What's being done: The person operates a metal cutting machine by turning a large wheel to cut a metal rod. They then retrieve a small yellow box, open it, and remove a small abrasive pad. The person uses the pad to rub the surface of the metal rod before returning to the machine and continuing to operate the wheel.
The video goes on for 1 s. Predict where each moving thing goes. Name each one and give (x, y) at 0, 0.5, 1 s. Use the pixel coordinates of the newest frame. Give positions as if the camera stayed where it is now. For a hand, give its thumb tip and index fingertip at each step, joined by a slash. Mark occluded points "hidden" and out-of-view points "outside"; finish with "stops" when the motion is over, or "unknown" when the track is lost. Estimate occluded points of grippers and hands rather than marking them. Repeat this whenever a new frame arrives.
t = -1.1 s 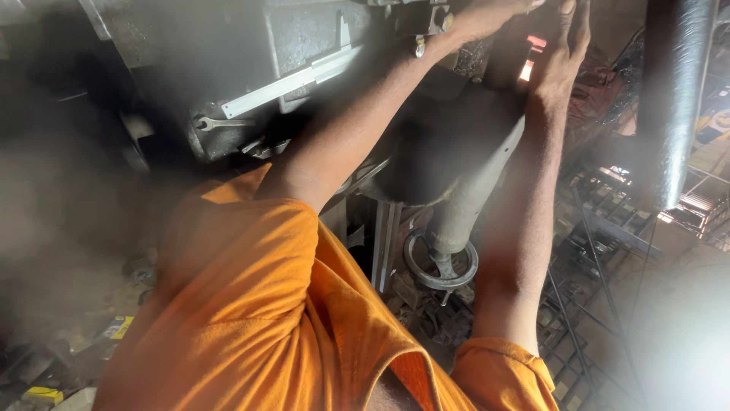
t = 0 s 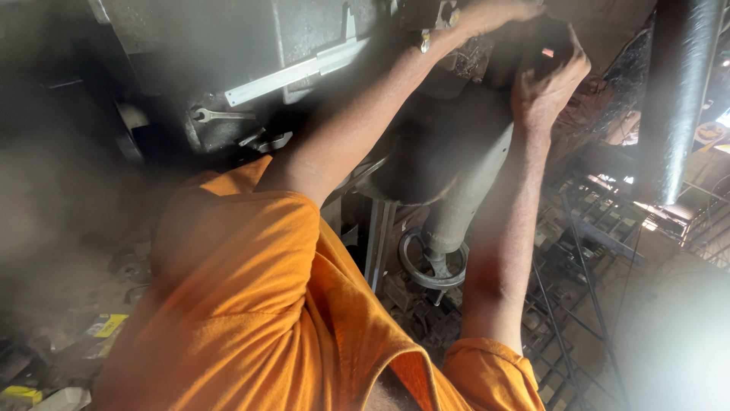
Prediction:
dark round metal machine wheel: (538, 48) (522, 41) (519, 43)
right hand: (535, 54)/(569, 29) (526, 55)/(543, 18) (520, 28)/(513, 25)

